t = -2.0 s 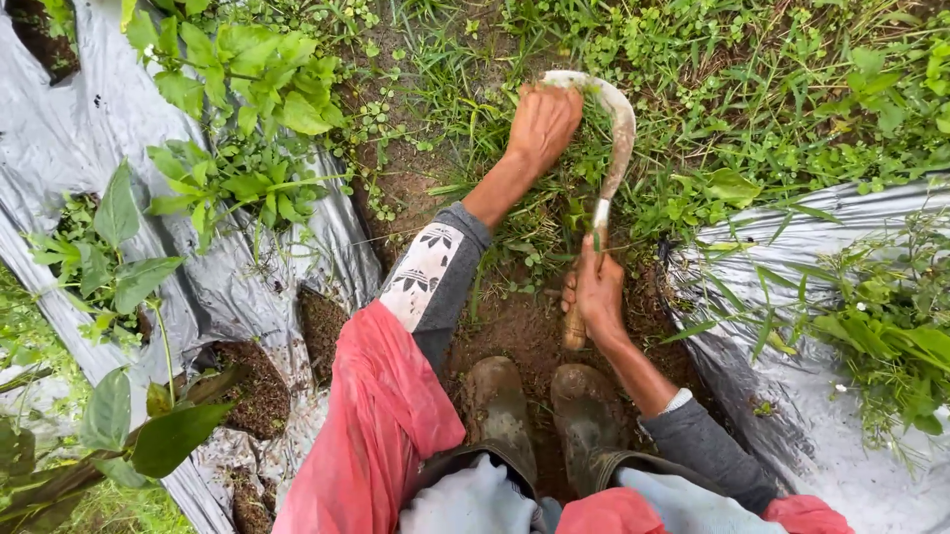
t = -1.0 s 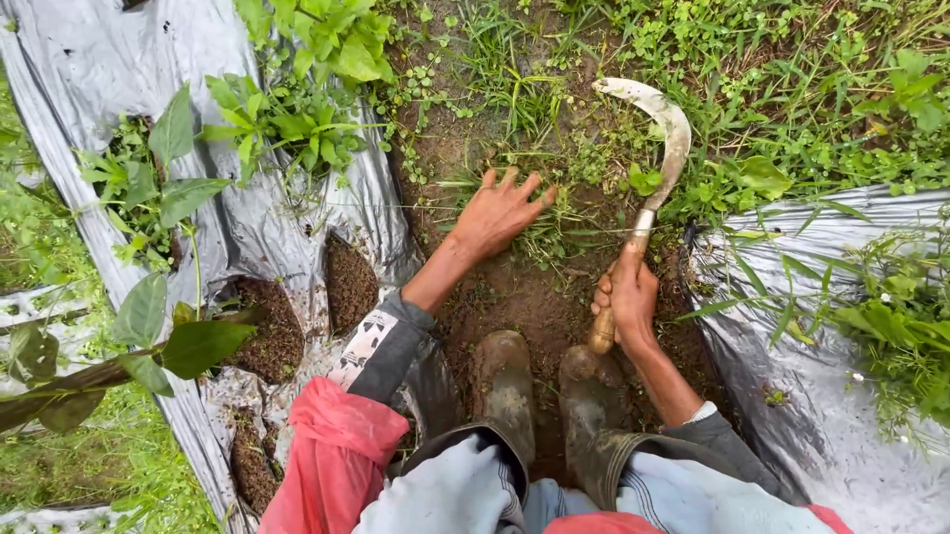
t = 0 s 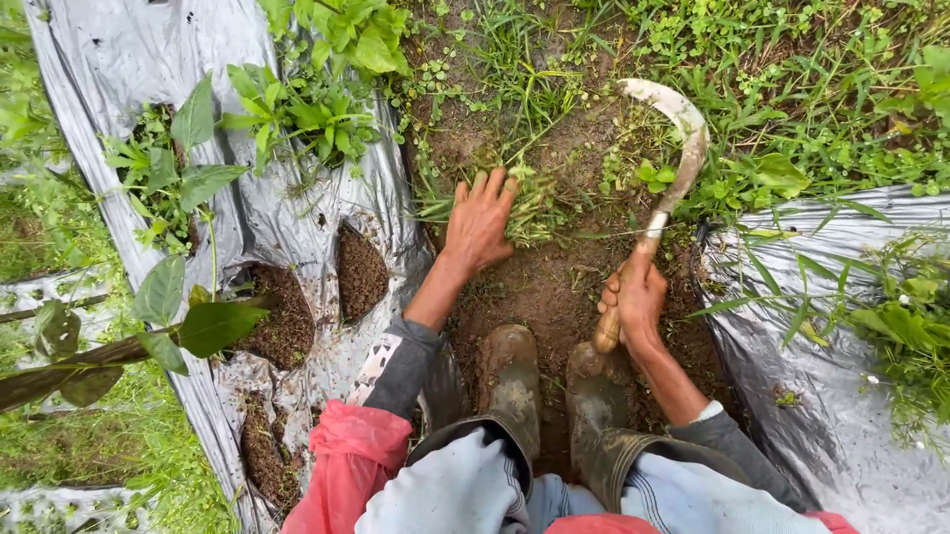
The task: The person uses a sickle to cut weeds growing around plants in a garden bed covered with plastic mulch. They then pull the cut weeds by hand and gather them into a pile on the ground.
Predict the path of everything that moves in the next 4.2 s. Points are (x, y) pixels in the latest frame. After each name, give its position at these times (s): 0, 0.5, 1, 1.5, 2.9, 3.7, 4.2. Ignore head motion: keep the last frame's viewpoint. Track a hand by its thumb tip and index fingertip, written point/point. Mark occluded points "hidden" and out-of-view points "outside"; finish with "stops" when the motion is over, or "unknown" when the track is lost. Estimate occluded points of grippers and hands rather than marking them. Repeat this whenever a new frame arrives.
curved sickle with wooden handle: (663, 209) (588, 229) (643, 170) (634, 176) (595, 162) (579, 212) (620, 184)
left hand: (501, 239)/(514, 183) (467, 226)/(508, 194) (472, 205)/(501, 174) (510, 275)/(528, 214) (499, 243)/(524, 203) (507, 254)/(529, 203) (505, 253)/(528, 203)
right hand: (641, 252)/(618, 269) (589, 273)/(578, 296) (613, 217)/(596, 236) (612, 221)/(596, 238) (590, 207)/(573, 235) (577, 256)/(566, 280) (605, 224)/(584, 248)

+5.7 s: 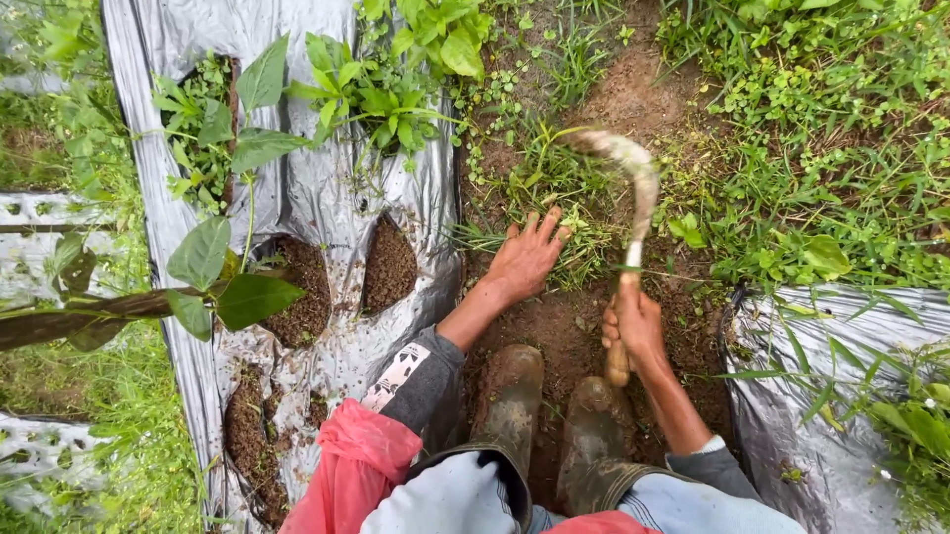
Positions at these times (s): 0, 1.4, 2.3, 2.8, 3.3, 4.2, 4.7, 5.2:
curved sickle with wooden handle: (637, 237) (564, 209) (651, 226) (618, 269) (606, 298) (628, 181) (626, 172) (642, 156)
bunch of cut grass and weeds: (560, 233) (514, 207) (538, 185) (559, 250) (559, 239) (538, 150) (543, 159) (543, 159)
left hand: (530, 269)/(565, 229) (492, 253)/(506, 201) (510, 200)/(505, 163) (533, 276)/(565, 235) (530, 248)/(567, 205) (523, 231)/(541, 125) (510, 204)/(544, 156) (534, 221)/(551, 149)
right hand: (629, 279)/(611, 303) (572, 247)/(568, 273) (636, 266)/(616, 285) (618, 306)/(604, 332) (614, 339)/(609, 370) (629, 225)/(609, 256) (622, 216)/(609, 247) (647, 201)/(632, 234)

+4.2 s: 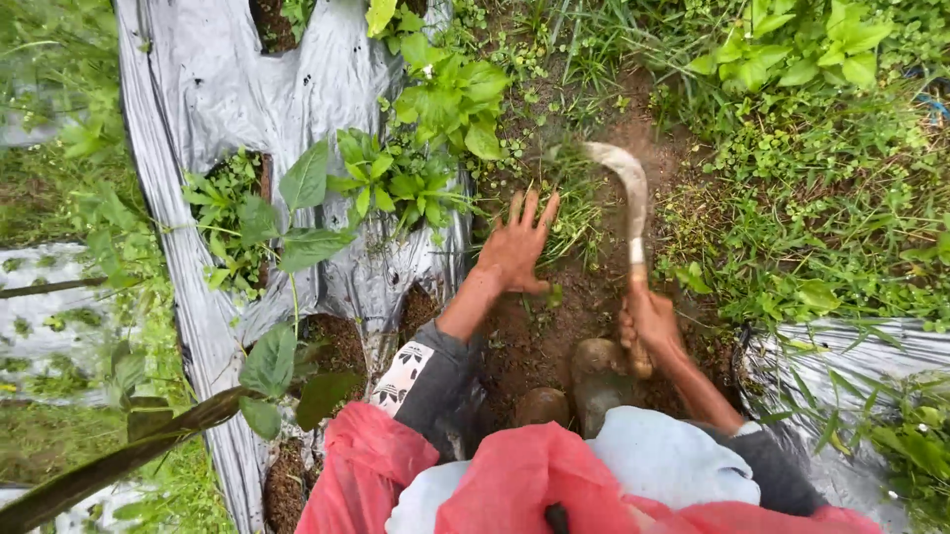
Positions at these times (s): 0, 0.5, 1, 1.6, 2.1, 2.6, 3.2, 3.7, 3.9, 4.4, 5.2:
curved sickle with wooden handle: (635, 236) (634, 228) (646, 212) (616, 218) (637, 176) (608, 219) (592, 213) (627, 209) (617, 204) (619, 197) (580, 226)
bunch of cut grass and weeds: (557, 220) (557, 222) (557, 222) (557, 222) (557, 222) (557, 222) (557, 222) (557, 222) (557, 222) (553, 229) (541, 233)
left hand: (544, 290)/(557, 195) (526, 260)/(557, 218) (553, 278)/(566, 214) (551, 289)/(562, 218) (554, 289)/(563, 219) (556, 287)/(562, 218) (568, 294)/(562, 217) (489, 190)/(522, 150) (502, 185)/(506, 182) (510, 262)/(517, 253) (491, 185)/(493, 194)
right hand: (640, 277)/(623, 305) (633, 268)/(622, 297) (654, 253)/(643, 284) (628, 261)/(623, 287) (632, 218)/(618, 247) (624, 254)/(624, 284) (606, 238)/(605, 272) (633, 253)/(619, 281) (623, 249)/(611, 275) (628, 241)/(615, 268) (597, 268)/(596, 293)

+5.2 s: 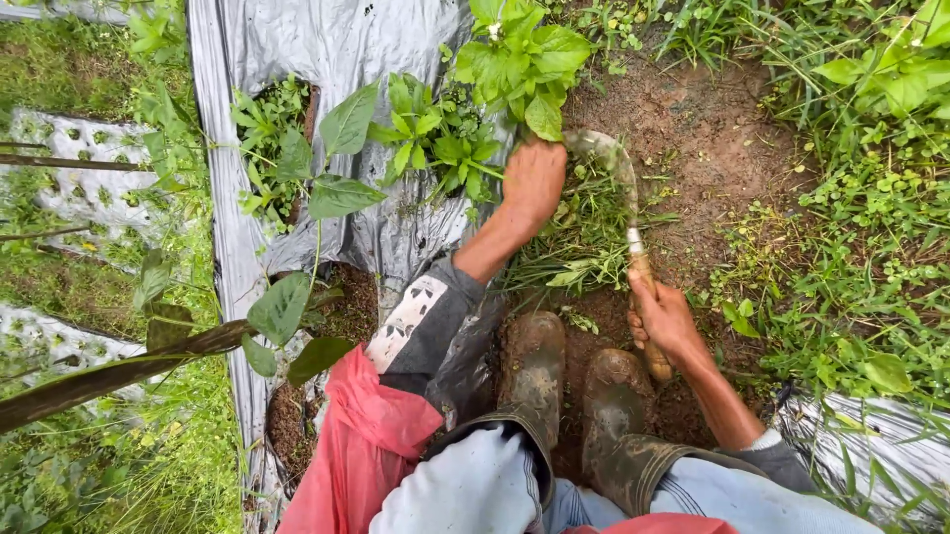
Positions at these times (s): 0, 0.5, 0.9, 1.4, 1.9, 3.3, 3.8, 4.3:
curved sickle with wooden handle: (632, 227) (684, 218) (729, 217) (617, 217) (608, 223) (600, 220) (562, 200) (563, 216)
bunch of cut grass and weeds: (586, 225) (598, 226) (567, 228) stops
clump of leafy green weeds: (442, 139) (442, 139) (442, 139) (433, 132) (426, 146) (417, 125) (435, 148) (442, 184)
left hand: (546, 160)/(546, 169) (564, 223)/(567, 219) (535, 218)/(561, 183) (452, 164)/(452, 157) (464, 187)/(457, 179) (460, 144)/(469, 91) (444, 145)/(437, 131) (469, 192)/(475, 181)
right hand: (638, 278)/(630, 302) (678, 264)/(658, 294) (706, 280)/(701, 276) (616, 267)/(613, 272) (590, 263)/(582, 275) (586, 266)/(582, 273) (551, 243)/(548, 257) (556, 256)/(552, 278)

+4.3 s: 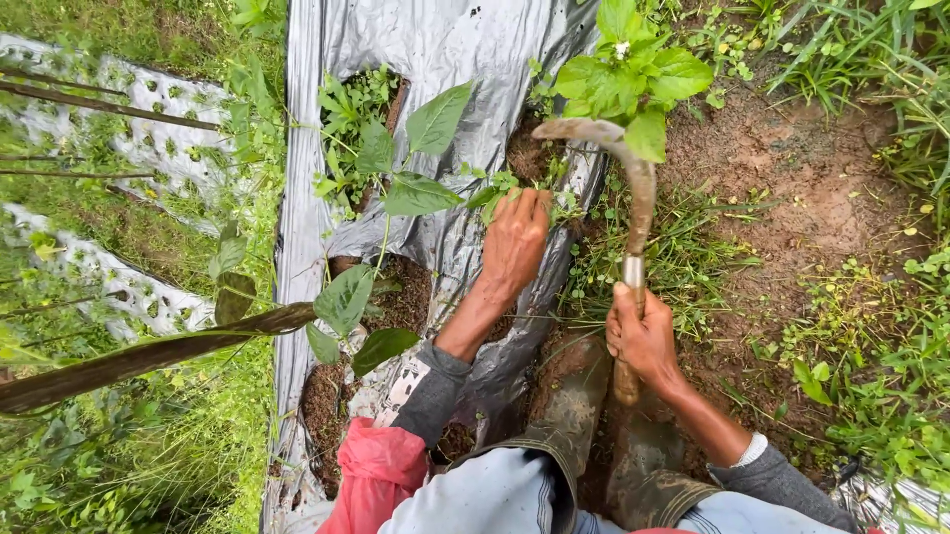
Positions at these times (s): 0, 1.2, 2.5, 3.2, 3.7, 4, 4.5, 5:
curved sickle with wooden handle: (635, 249) (635, 243) (699, 248) (730, 249) (746, 256) (735, 253) (745, 260) (743, 256)
clump of leafy green weeds: (515, 199) (542, 205) (572, 138) (547, 143) (538, 119) (571, 142) (575, 146) (528, 143)
left hand: (538, 209)/(546, 198) (529, 218)/(534, 207) (558, 163)/(570, 119) (554, 157)/(528, 116) (511, 121)/(519, 117) (538, 143)/(548, 138) (555, 147)/(549, 150) (505, 170)/(505, 138)
right hand: (621, 289)/(613, 310) (620, 280)/(605, 307) (669, 289)/(659, 309) (697, 286)/(681, 306) (714, 288)/(695, 311) (704, 288)/(688, 308) stops

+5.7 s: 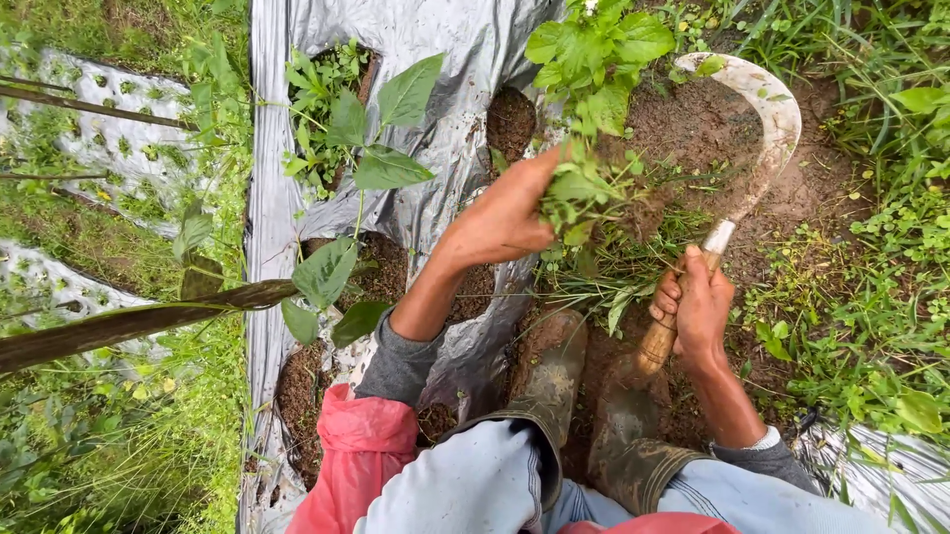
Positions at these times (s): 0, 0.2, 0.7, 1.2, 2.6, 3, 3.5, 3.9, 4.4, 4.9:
curved sickle with wooden handle: (729, 218) (743, 224) (717, 233) (758, 231) (833, 201) (827, 204) (832, 191) (810, 200) (828, 178) (799, 180)
bunch of cut grass and weeds: (617, 255) (617, 255) (617, 255) (663, 242) (654, 260) stops
clump of leafy green weeds: (582, 190) (586, 230) (586, 230) (569, 212) stops
left hand: (573, 226)/(603, 177) (546, 219)/(547, 159) (535, 181)/(541, 180) (654, 276)/(662, 170) (615, 318)/(664, 204) (610, 315)/(663, 206) stops
right hand: (694, 251)/(680, 268) (706, 257)/(691, 273) (687, 267)/(673, 286) (744, 278)/(708, 284) (783, 233)/(749, 242) (782, 239)/(748, 250) (794, 227)/(757, 238) (779, 236)/(737, 250) (795, 213)/(758, 226) (765, 220)/(731, 238)

